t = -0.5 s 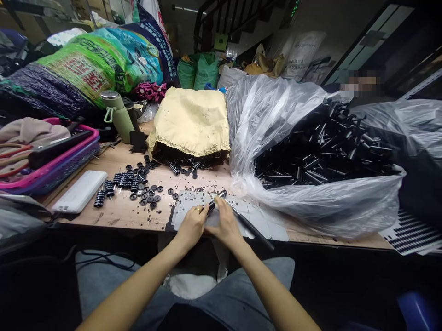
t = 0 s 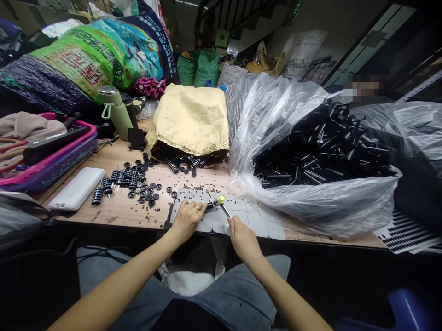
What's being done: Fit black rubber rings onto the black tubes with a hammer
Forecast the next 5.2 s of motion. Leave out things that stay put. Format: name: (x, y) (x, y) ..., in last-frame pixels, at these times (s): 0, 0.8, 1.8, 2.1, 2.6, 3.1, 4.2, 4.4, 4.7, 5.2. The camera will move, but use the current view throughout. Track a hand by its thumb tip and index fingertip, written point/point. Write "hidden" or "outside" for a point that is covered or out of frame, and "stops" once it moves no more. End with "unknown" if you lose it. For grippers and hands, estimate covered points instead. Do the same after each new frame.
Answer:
small hammer with yellow-green tip: (239, 229) (235, 221) (246, 223) (246, 223) (246, 223) (246, 223) (229, 226) (213, 225) (233, 215) (248, 222)
stack of black rings on a pin: hidden hidden (198, 190) (198, 196) (198, 214) (200, 217) (195, 212) (194, 210) (200, 230) hidden
black plastic tube: hidden hidden (244, 177) (211, 206) (211, 215) (205, 216) (194, 213) (193, 211) (200, 231) hidden
left hand: (198, 214)/(208, 206) (215, 222)/(218, 216) (209, 183)/(207, 185) (213, 196)/(207, 199) (205, 194)/(209, 190) (207, 198)/(212, 199) (216, 227)/(215, 206) (212, 219)/(216, 207) (200, 196)/(198, 191) unknown
right hand: (233, 219)/(234, 228) (228, 211)/(232, 220) (252, 181)/(248, 187) (205, 230)/(207, 194) (201, 242)/(213, 191) (199, 237)/(208, 195) (221, 218)/(219, 229) (207, 219)/(207, 229) (225, 208)/(230, 217) (252, 184)/(255, 183)

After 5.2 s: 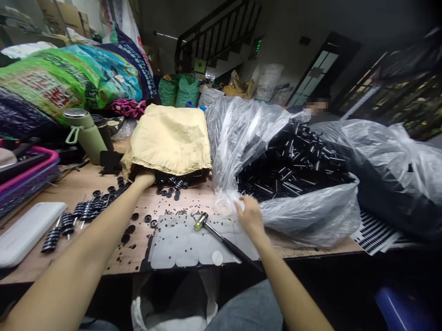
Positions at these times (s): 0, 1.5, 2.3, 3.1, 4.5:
small hammer with yellow-green tip: (229, 245) (229, 245) (229, 245) (229, 245) (236, 237)
stack of black rings on a pin: hidden (181, 235) (174, 242) (176, 238) (193, 236)
black plastic tube: hidden (193, 234) (206, 249) (201, 259) (195, 238)
right hand: (236, 202)/(239, 201) (195, 223)/(196, 222) (202, 274)/(205, 229) (193, 294)/(205, 230) (231, 231)/(234, 236)

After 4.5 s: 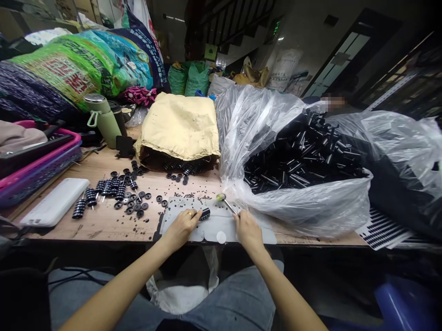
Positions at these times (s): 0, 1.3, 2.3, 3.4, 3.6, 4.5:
small hammer with yellow-green tip: (240, 221) (220, 229) (220, 240) (234, 218) (233, 218) hidden
stack of black rings on a pin: (200, 216) (201, 215) (190, 225) hidden hidden hidden
black plastic tube: (202, 218) (201, 217) (190, 227) hidden hidden hidden
left hand: (195, 221)/(206, 212) (201, 218)/(198, 209) (215, 240)/(215, 219) (118, 193)/(114, 181) (115, 195)/(122, 177) (114, 196)/(120, 183)
right hand: (236, 214)/(238, 219) (219, 216)/(215, 226) (211, 237)/(210, 246) (227, 214)/(233, 218) (227, 214)/(233, 218) (186, 173)/(191, 176)

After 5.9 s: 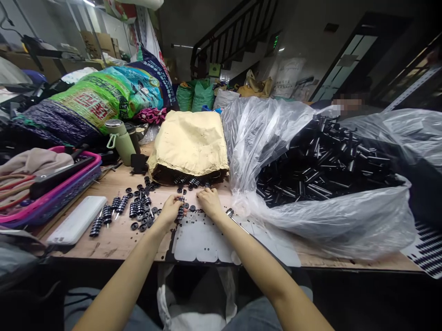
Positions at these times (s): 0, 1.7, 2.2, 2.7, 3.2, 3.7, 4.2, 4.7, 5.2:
stack of black rings on a pin: (180, 212) (188, 226) (185, 224) (187, 227) (178, 224) (192, 227) (199, 223) (220, 230) (201, 234)
black plastic tube: hidden hidden hidden hidden hidden hidden (259, 191) (238, 226) (209, 236)
left hand: (183, 200)/(184, 197) (196, 225)/(197, 213) (193, 221)/(195, 213) (194, 224)/(194, 213) (185, 221)/(186, 212) (197, 226)/(198, 213) (204, 226)/(203, 214) (226, 234)/(225, 232) (205, 216)/(209, 213)
right hand: (197, 198)/(194, 199) (203, 216)/(199, 212) (204, 197)/(205, 199) (195, 218)/(194, 219) (189, 210)/(190, 211) (199, 218)/(198, 218) (262, 193)/(258, 191) (234, 232)/(231, 225) (203, 264)/(213, 208)

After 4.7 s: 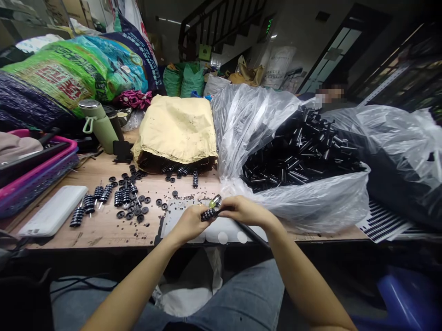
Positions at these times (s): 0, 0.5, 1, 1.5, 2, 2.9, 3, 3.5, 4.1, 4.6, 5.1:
small hammer with yellow-green tip: (243, 225) (243, 225) (243, 225) (239, 224) (216, 230) (231, 225) stops
stack of black rings on a pin: (209, 213) (190, 218) (192, 222) (194, 216) (182, 222) hidden hidden hidden hidden hidden hidden
black plastic tube: (225, 209) (198, 218) (196, 221) (196, 217) (181, 224) hidden hidden hidden hidden hidden hidden
stack of black rings on a pin: hidden hidden hidden hidden hidden hidden (183, 169) (184, 200) (187, 207) (186, 217) (189, 222)
black plastic tube: hidden hidden hidden hidden hidden hidden hidden (244, 180) (199, 209) (193, 220) (195, 219)
left hand: (214, 216)/(213, 215) (194, 201)/(198, 198) (197, 210)/(200, 203) (188, 221)/(197, 214) (205, 232)/(203, 214) (185, 170)/(184, 170) (184, 171)/(182, 170) (190, 199)/(190, 192) (199, 208)/(194, 211) (189, 200)/(193, 200) (194, 201)/(197, 202)
right hand: (222, 214)/(218, 208) (192, 243)/(202, 192) (189, 240)/(196, 201) (237, 220)/(239, 224) (214, 232)/(212, 238) (237, 202)/(239, 201) (248, 189)/(248, 186) (247, 183)/(244, 182) (200, 228)/(198, 188) (191, 241)/(193, 196) (192, 242)/(196, 197)

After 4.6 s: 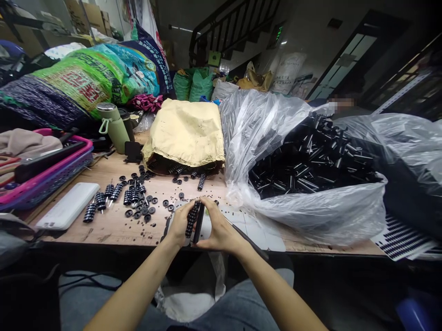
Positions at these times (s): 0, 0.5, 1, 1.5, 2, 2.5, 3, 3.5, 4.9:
small hammer with yellow-green tip: (240, 233) (240, 233) (240, 233) (238, 227) (231, 229) (227, 226) (237, 232) stops
stack of black rings on a pin: (192, 220) (195, 225) (194, 229) (200, 220) (186, 226) (204, 236) hidden hidden hidden
black plastic tube: (199, 223) (200, 223) (198, 226) (202, 220) (185, 227) (204, 237) hidden hidden hidden
stack of black rings on a pin: hidden hidden hidden hidden hidden hidden hidden (188, 190) (189, 225)
black plastic tube: hidden hidden hidden hidden hidden hidden hidden (250, 182) (206, 226)
left hand: (196, 202)/(200, 203) (200, 204)/(203, 205) (201, 210)/(203, 211) (199, 225)/(204, 216) (207, 233)/(208, 216) (203, 217)/(204, 211) (188, 170)/(189, 167) (193, 195)/(193, 184) (194, 204)/(199, 201)
right hand: (196, 245)/(200, 199) (197, 245)/(203, 201) (194, 247)/(200, 206) (231, 225)/(235, 226) (226, 230)/(225, 241) (223, 222)/(226, 232) (245, 195)/(245, 196) (248, 179)/(246, 184) (203, 246)/(211, 202)

